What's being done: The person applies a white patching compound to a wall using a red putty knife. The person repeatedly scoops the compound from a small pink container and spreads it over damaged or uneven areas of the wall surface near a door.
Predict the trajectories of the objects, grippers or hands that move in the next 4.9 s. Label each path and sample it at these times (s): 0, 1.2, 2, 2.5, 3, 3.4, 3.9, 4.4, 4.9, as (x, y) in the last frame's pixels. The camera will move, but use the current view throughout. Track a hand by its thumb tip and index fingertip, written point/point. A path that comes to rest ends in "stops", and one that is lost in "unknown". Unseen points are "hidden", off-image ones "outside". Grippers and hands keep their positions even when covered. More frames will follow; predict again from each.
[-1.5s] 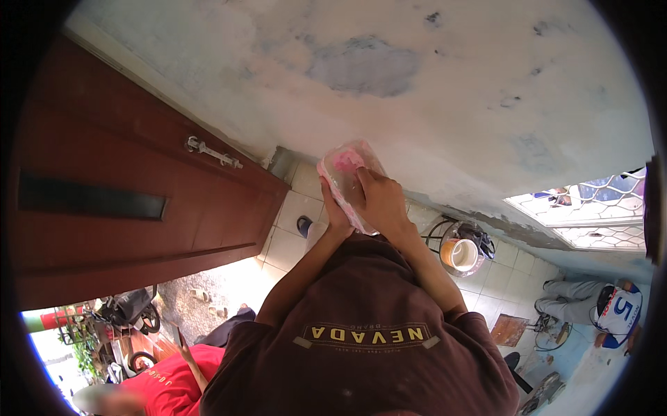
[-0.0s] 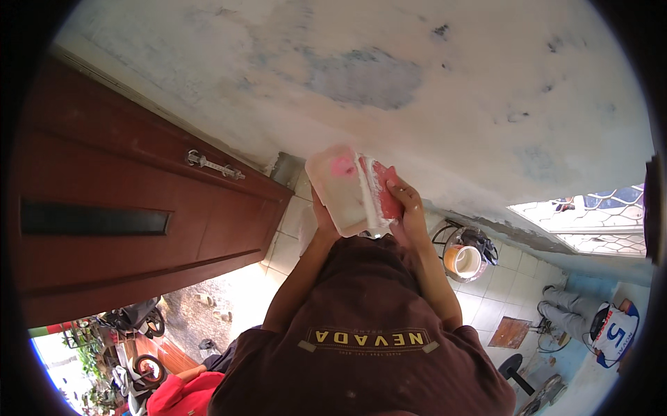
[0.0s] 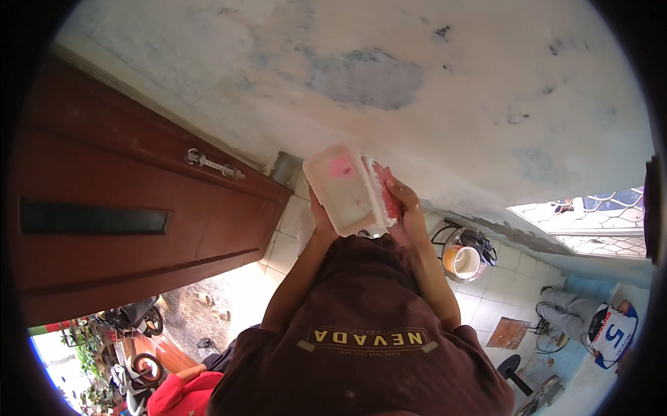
small pink plastic container: (342, 190) (253, 163) (253, 179) (256, 187) (252, 182) (252, 180) stops
red putty knife: (382, 192) (241, 23) outside outside (234, 23) (233, 72) (239, 27) outside (255, 12)
left hand: (310, 180)/(342, 165) (227, 159)/(259, 149) (228, 166)/(259, 164) (230, 173)/(259, 172) (229, 171)/(255, 168) (228, 170)/(255, 167) (228, 167)/(258, 165) stops
right hand: (393, 174)/(378, 168) (255, 18)/(239, 13) outside outside (247, 18)/(238, 12) (246, 60)/(237, 58) (246, 28)/(234, 22) outside (266, 6)/(255, 5)

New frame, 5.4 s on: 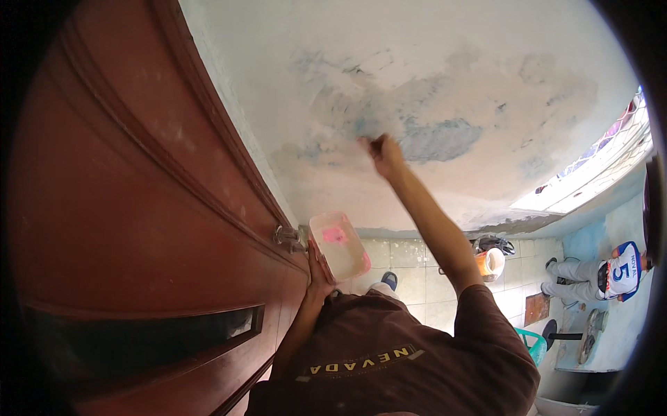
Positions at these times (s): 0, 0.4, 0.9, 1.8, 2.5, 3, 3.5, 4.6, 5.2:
small pink plastic container: (340, 246) (342, 249) (339, 248) (351, 249) (337, 251) (341, 240) (341, 226) (422, 227) (422, 228)
red putty knife: (371, 145) (364, 36) (350, 55) (334, 18) (369, 18) (368, 82) (375, 185) (433, 210) (438, 216)
left hand: (310, 241)/(338, 232) (310, 242)/(337, 235) (309, 242)/(337, 235) (322, 239)/(348, 234) (307, 245)/(333, 237) (311, 233)/(338, 224) (316, 230)/(334, 216) (401, 226)/(419, 208) (397, 224)/(420, 208)
right hand: (376, 135)/(366, 136) (378, 39)/(359, 41) (371, 54)/(348, 51) (359, 19)/(331, 23) (396, 34)/(368, 26) (391, 80)/(370, 70) (387, 185)/(381, 181) (439, 213)/(440, 213) (444, 212)/(447, 215)

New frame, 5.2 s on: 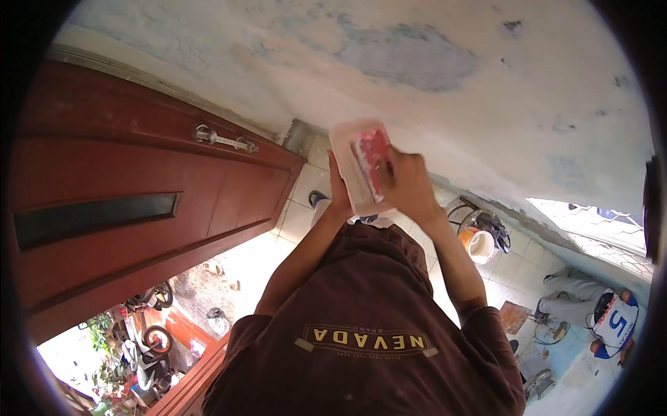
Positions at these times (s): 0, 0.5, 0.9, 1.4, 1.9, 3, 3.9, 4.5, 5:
small pink plastic container: (361, 168) (352, 171) (316, 180) (275, 171) (263, 154) (257, 171) (260, 158) (284, 157) (276, 161)
red putty knife: (372, 163) (389, 160) (359, 174) (287, 87) outside (259, 49) hidden outside outside
left hand: (327, 151)/(369, 142) (315, 156)/(356, 144) (285, 174)/(319, 161) (250, 174)/(274, 157) (238, 144)/(264, 134) (237, 155)/(257, 151) (240, 147)/(271, 144) (257, 150)/(290, 142) (256, 160)/(287, 145)
right hand: (382, 160)/(389, 167) (402, 158)/(399, 153) (372, 171)/(357, 168) (295, 84)/(285, 88) outside (257, 40)/(250, 39) unknown

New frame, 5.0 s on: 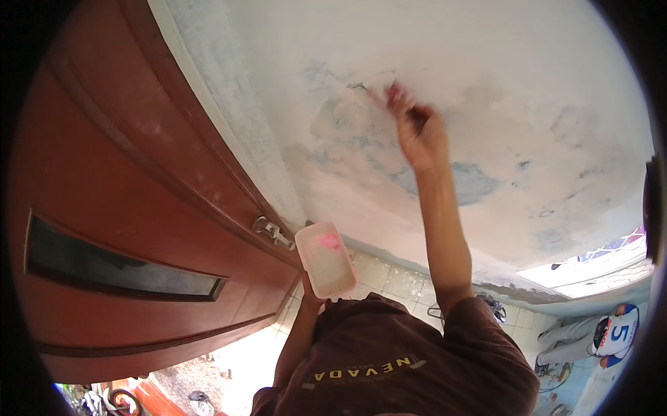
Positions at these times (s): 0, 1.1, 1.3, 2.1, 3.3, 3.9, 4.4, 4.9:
small pink plastic container: (326, 260) (317, 263) (313, 262) (320, 255) (308, 266) (328, 257) (322, 259) (320, 256)
red putty knife: (392, 104) (328, 136) (363, 98) (461, 31) (393, 28) (481, 29) (386, 105) (318, 164)
left hand: (309, 257)/(335, 247) (293, 260)/(322, 250) (289, 258)/(322, 248) (298, 243)/(326, 240) (286, 250)/(315, 248) (310, 246)/(339, 243) (302, 253)/(334, 246) (305, 258)/(329, 246)
right hand: (415, 106)/(399, 94) (341, 130)/(328, 122) (382, 97)/(365, 87) (474, 63)/(455, 39) (413, 53)/(391, 26) (496, 63)/(471, 31) (413, 112)/(397, 95) (323, 160)/(313, 156)

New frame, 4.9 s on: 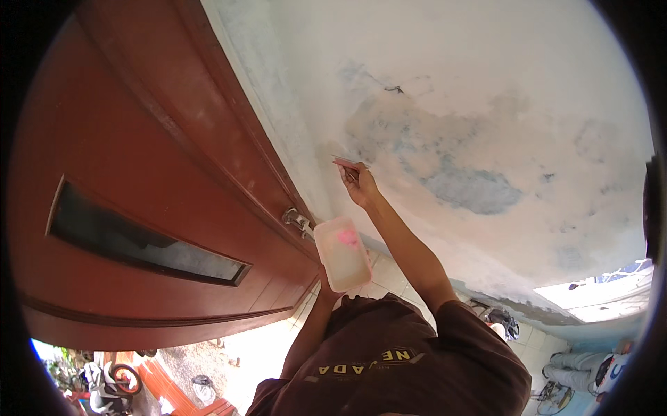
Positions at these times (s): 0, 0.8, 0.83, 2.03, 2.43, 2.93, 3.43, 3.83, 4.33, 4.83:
small pink plastic container: (343, 255) (341, 253) (339, 252) (335, 262) (326, 265) (321, 267) (332, 267) (329, 266) (336, 265) (338, 269)
red putty knife: (347, 165) (384, 151) (384, 140) (385, 181) (451, 41) (384, 211) (449, 118) (422, 181) (398, 202) (441, 164)
left hand: (328, 256)/(353, 246) (320, 249)/(343, 243) (319, 247)/(343, 242) (318, 253)/(346, 250) (309, 257)/(337, 253) (302, 260)/(329, 256) (314, 258)/(342, 256) (310, 262)/(340, 257) (317, 265)/(344, 255) (316, 269)/(349, 259)
right hand: (353, 162)/(343, 158) (389, 148)/(379, 142) (395, 139)/(383, 130) (397, 180)/(380, 180) (475, 55)/(456, 36) (391, 210)/(383, 209) (480, 139)/(462, 131) (433, 183)/(426, 176) (410, 201)/(399, 198) (454, 183)/(449, 177)

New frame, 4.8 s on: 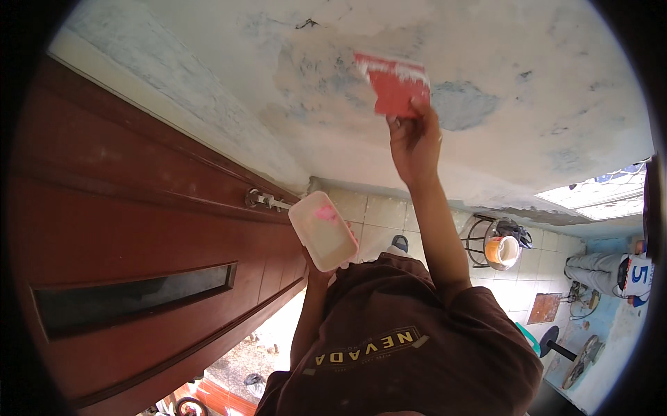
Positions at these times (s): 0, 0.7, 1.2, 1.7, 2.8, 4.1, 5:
small pink plastic container: (323, 231) (331, 216) (322, 209) (318, 212) (330, 213) (301, 229) (313, 236)
red putty knife: (396, 85) (396, 4) (412, 41) (351, 119) (407, 3) (304, 75) (295, 3)
left hand: (300, 239)/(331, 216) (311, 213)/(343, 201) (301, 202)/(328, 195) (296, 206)/(321, 199) (304, 210)/(327, 197) (274, 218)/(295, 209) (283, 234)/(308, 216)
right hand: (418, 103)/(410, 97) (434, 22)/(409, 11) (431, 29)/(403, 28) (372, 115)/(355, 116) (448, 27)/(426, 17) (316, 73)/(301, 68) (326, 6)/outside

